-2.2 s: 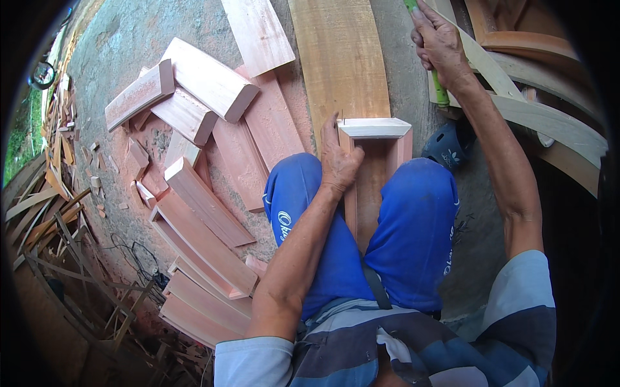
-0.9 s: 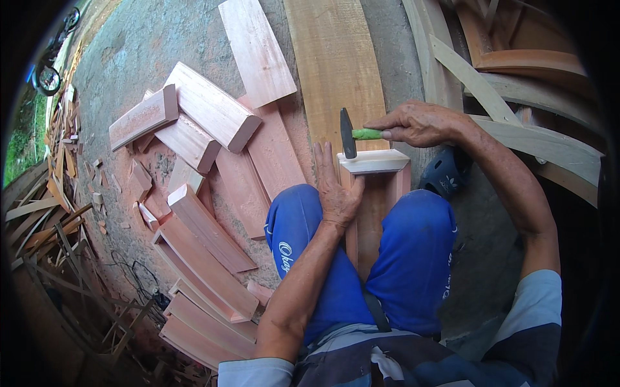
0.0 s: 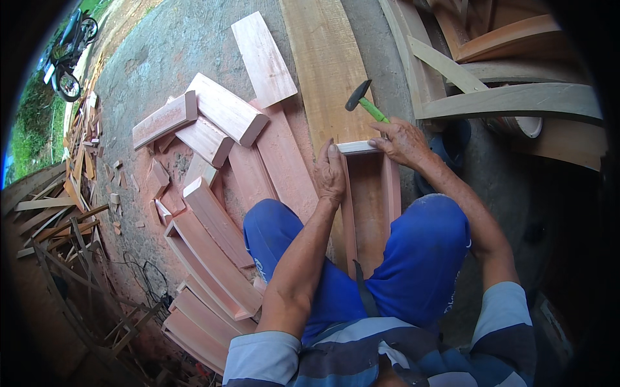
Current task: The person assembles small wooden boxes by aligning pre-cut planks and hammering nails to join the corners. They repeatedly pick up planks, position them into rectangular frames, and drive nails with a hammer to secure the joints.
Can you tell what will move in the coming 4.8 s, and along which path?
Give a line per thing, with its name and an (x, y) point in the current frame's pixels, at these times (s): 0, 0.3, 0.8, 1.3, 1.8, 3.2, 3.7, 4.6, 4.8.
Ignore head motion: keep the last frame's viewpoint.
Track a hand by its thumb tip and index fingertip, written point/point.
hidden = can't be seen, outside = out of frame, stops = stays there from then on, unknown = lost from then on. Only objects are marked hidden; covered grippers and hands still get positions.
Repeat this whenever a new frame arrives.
green-handled hammer: (374, 110) (414, 153) (408, 178) (377, 151) (400, 166) (392, 174) (396, 170) (392, 186) (394, 192)
rectangular wooden box frame: (370, 205) (370, 219) (366, 220) (347, 208) (361, 200) (354, 201) (353, 203) (355, 216) (355, 225)
left hand: (327, 145)/(330, 139) (319, 161)/(333, 159) (330, 176)/(340, 179) (301, 166)/(309, 168) (357, 172)/(343, 163) (332, 182)/(311, 166) (324, 163)/(288, 146) (377, 163)/(344, 145) (379, 174)/(346, 151)
right hand: (373, 145)/(372, 125) (384, 185)/(404, 156) (383, 204)/(399, 173) (362, 181)/(364, 150) (387, 186)/(385, 169) (385, 186)/(382, 179) (387, 184)/(386, 172) (375, 200)/(392, 170) (376, 211)/(381, 187)

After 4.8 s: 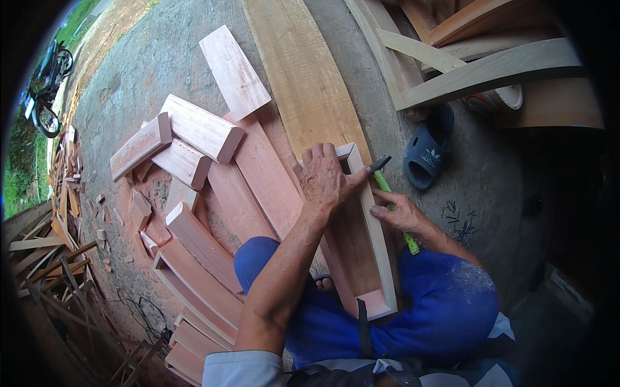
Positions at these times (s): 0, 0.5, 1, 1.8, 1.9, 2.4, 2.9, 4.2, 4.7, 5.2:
green-handled hammer: (386, 189) (383, 188) (400, 169) (370, 144) (362, 139) (358, 115) (354, 71) (376, 168) (375, 168) (400, 174)
rectangular wooden box frame: (351, 229) (354, 251) (357, 259) (356, 251) (354, 251) (357, 251) (355, 253) (356, 252) (356, 252) (352, 246)
left hand: (367, 171)/(330, 153) (372, 196)/(341, 174) (382, 208)/(347, 188) (377, 211)/(343, 191) (375, 211)/(340, 192) (376, 211)/(344, 191) (375, 212)/(341, 192) (376, 212)/(345, 192) (377, 214)/(344, 195) (346, 219)/(303, 192)
right hand: (370, 211)/(371, 186) (373, 230)/(374, 206) (396, 186)/(402, 147) (380, 143)/(362, 137) (372, 133)/(356, 128) (370, 141)/(353, 134) (364, 102)/(351, 95) (378, 150)/(364, 145) (383, 169)/(367, 164) (399, 182)/(400, 169)

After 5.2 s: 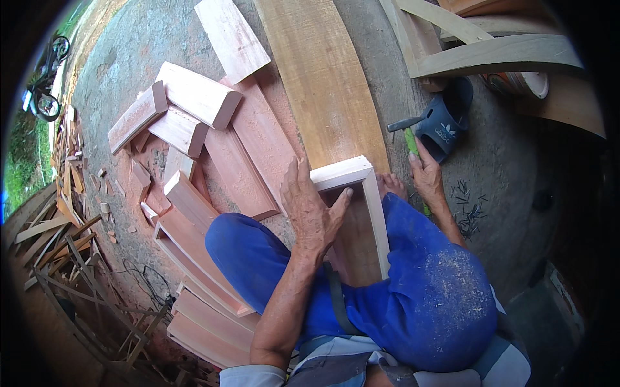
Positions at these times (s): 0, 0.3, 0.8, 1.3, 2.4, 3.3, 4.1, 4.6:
green-handled hammer: (412, 147) (417, 174) (415, 162) (422, 168) (420, 164) (414, 169) stops
rectangular wooden box frame: (353, 224) (352, 224) (328, 129) (328, 108) (329, 119) (325, 137) stops
small dark nail: hidden hidden hidden hidden hidden hidden (453, 180) (389, 253)
left hand: (349, 192)/(304, 161) (334, 214)/(316, 198) (293, 43)/(278, 47) (321, 122)/(303, 108) (301, 126)/(316, 124) (280, 144)/(256, 124) (307, 175)/(291, 154) (366, 207)/(374, 196)
right hand: (409, 156)/(412, 142) (419, 184)/(422, 169) (386, 165)/(386, 151) (360, 174)/(369, 162) (371, 162)/(366, 168) (449, 175)/(451, 173) (451, 174)/(454, 172) (385, 211)/(384, 200)

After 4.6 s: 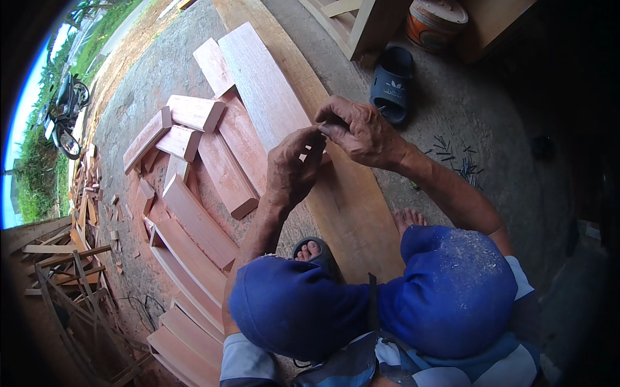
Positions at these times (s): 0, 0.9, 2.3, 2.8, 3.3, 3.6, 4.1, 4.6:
green-handled hammer: (392, 148) (392, 141) (344, 123) (343, 134) (429, 55) (350, 99) (346, 136) (368, 149)
small dark nail: (318, 128) (309, 143) (302, 132) (316, 147) hidden hidden hidden hidden
left hand: (317, 143)/(319, 127) (311, 149)/(311, 142) (305, 140)/(297, 125) (293, 130)/(270, 123) (290, 130)/(261, 121) (294, 133)/(267, 123) (292, 126)/(267, 117) (289, 127)/(273, 121)
right hand: (326, 127)/(322, 118) (391, 151)/(393, 143) (380, 155)/(353, 122) (380, 158)/(355, 124) (401, 142)/(401, 82) (384, 155)/(369, 114) (393, 160)/(358, 137) (394, 177)/(375, 147)

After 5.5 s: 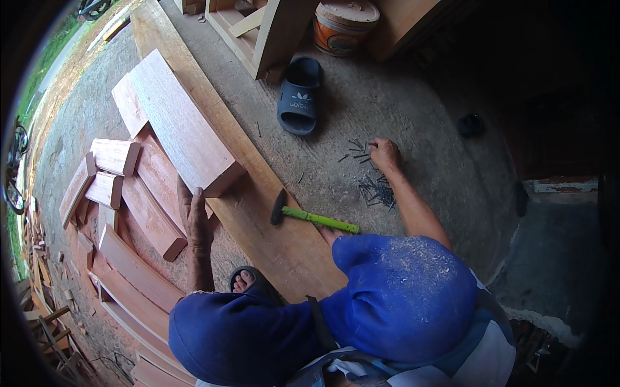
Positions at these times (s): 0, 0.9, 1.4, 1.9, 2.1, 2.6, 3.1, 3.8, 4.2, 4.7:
green-handled hammer: (312, 218) (312, 218) (308, 215) (304, 213) (301, 207) (223, 176) (188, 182) (157, 196) (180, 192) (145, 169)
rectangular wooden box frame: (184, 123) (191, 115) (191, 115) (191, 115) (191, 115) (191, 115) (191, 115) (194, 112) stops
small dark nail: hidden hidden (260, 180) (199, 176) (197, 178) (200, 174) (202, 177) hidden hidden hidden
left hand: (195, 189)/(184, 173) (211, 188)/(193, 173) (259, 186)/(261, 178) (196, 182)/(196, 175) (200, 183)/(199, 178) (202, 181)/(200, 175) (202, 182)/(201, 174) (190, 152)/(204, 163) (192, 153)/(204, 165) (192, 153)/(204, 156)
right hand: (369, 147)/(371, 143) (356, 135)/(360, 132) (263, 181)/(263, 180) (309, 215)/(305, 196) (311, 213)/(306, 197) (271, 183)/(243, 154) (250, 172)/(210, 155) (240, 166)/(200, 143) (247, 179)/(211, 161) (237, 172)/(191, 146)

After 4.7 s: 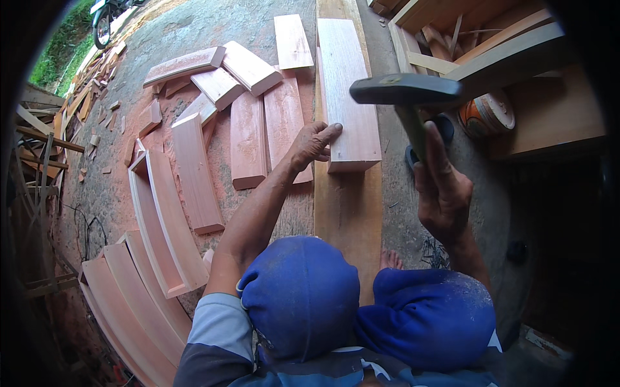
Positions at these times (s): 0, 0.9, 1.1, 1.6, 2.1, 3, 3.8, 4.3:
green-handled hammer: (414, 126) (406, 186) (382, 208) (383, 229) stops
rectangular wooden box frame: (349, 94) (349, 92) (339, 92) (354, 118) (345, 123) (341, 110) (342, 110) (360, 112)
small dark nail: hidden hidden hidden hidden hidden hidden (449, 233) (381, 161)
left hand: (339, 124)/(338, 133) (338, 172)/(342, 150) (325, 171)/(329, 154) (334, 201)/(334, 189) (307, 134)/(321, 143) (316, 127)/(317, 132) (321, 128)/(316, 130) (376, 166)/(379, 160)
right hand: (404, 173)/(410, 133) (397, 197)/(407, 176) (378, 213)/(382, 195) (361, 174)/(385, 153) (356, 183)/(366, 154) (437, 218)/(436, 212) (447, 239)/(448, 237) (384, 168)/(386, 165)

